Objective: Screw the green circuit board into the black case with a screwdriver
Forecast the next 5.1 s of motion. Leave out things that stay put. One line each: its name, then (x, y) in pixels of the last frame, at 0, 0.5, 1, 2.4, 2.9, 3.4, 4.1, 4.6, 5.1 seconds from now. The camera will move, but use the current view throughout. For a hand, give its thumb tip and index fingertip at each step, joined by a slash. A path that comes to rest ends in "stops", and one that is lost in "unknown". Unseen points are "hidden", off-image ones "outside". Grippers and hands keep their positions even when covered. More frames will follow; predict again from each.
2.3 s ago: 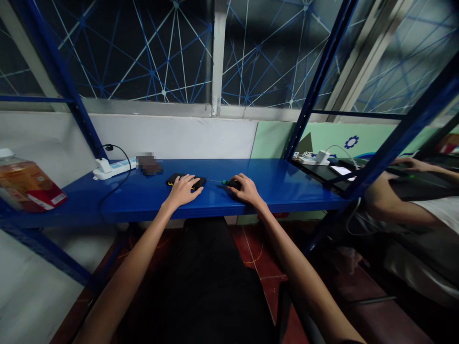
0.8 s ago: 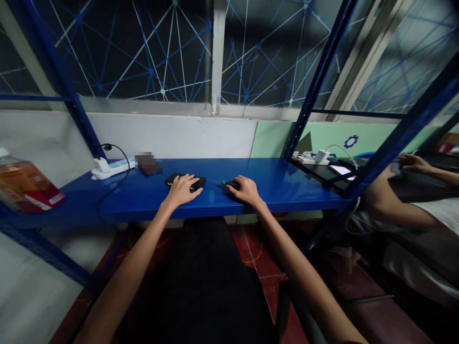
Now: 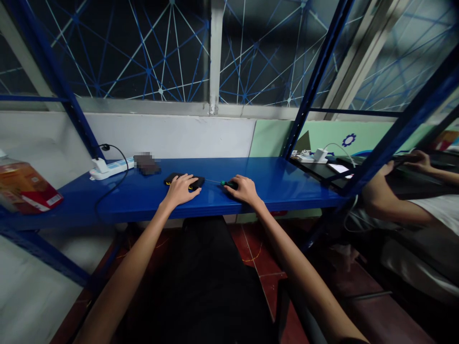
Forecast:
left hand: (200, 189)/(198, 179) (200, 188)/(198, 179) (200, 188)/(198, 180) (208, 169)/(205, 168) (193, 175)/(191, 177) (193, 175)/(189, 178) (191, 176)/(188, 180) (189, 175)/(186, 180) (182, 173)/(181, 179)
right hand: (225, 186)/(230, 185) (225, 183)/(228, 183) (227, 188)/(229, 183) (232, 182)/(234, 182) (223, 189)/(228, 193) (223, 188)/(228, 192) (223, 188)/(228, 192) (222, 187)/(227, 192) (215, 189)/(219, 184)

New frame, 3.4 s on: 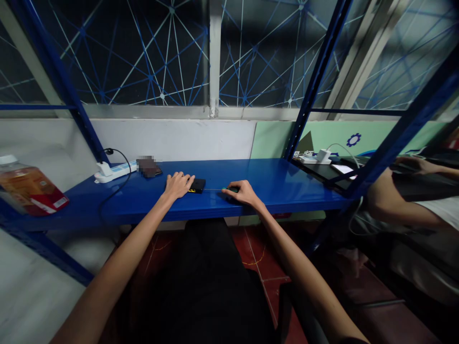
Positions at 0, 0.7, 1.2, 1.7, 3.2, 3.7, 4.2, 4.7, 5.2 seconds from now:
green and black screwdriver: (226, 191) (226, 191) (223, 189) (218, 188) stops
left hand: (193, 177)/(190, 180) (191, 178)/(188, 182) (189, 177)/(186, 182) (183, 175)/(182, 181) stops
right hand: (222, 190)/(228, 194) (222, 190)/(228, 194) (221, 189)/(227, 194) (215, 191)/(219, 186) stops

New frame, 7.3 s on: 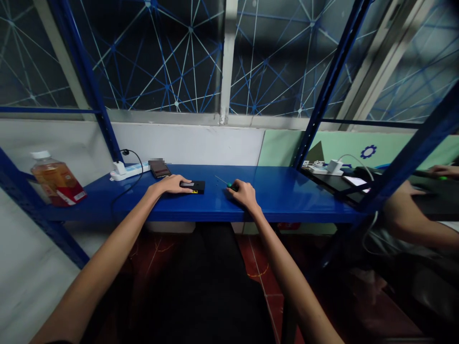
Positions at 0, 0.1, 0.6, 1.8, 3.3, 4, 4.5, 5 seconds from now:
left hand: (193, 191)/(191, 182) (194, 190)/(191, 181) (189, 179)/(190, 177) (191, 177)/(192, 179) (191, 174)/(187, 179) (185, 172)/(184, 179) stops

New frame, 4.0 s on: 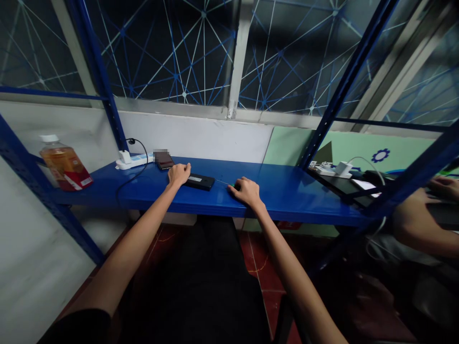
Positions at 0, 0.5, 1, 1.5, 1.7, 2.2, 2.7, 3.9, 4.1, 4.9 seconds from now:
left hand: (189, 164)/(188, 172) (188, 163)/(187, 173) (187, 162)/(188, 173) (214, 186)/(213, 178) (210, 186)/(211, 179) (209, 187)/(210, 181) (209, 186)/(209, 181) (209, 186)/(210, 180) (209, 185)/(210, 180) (213, 185)/(213, 174)

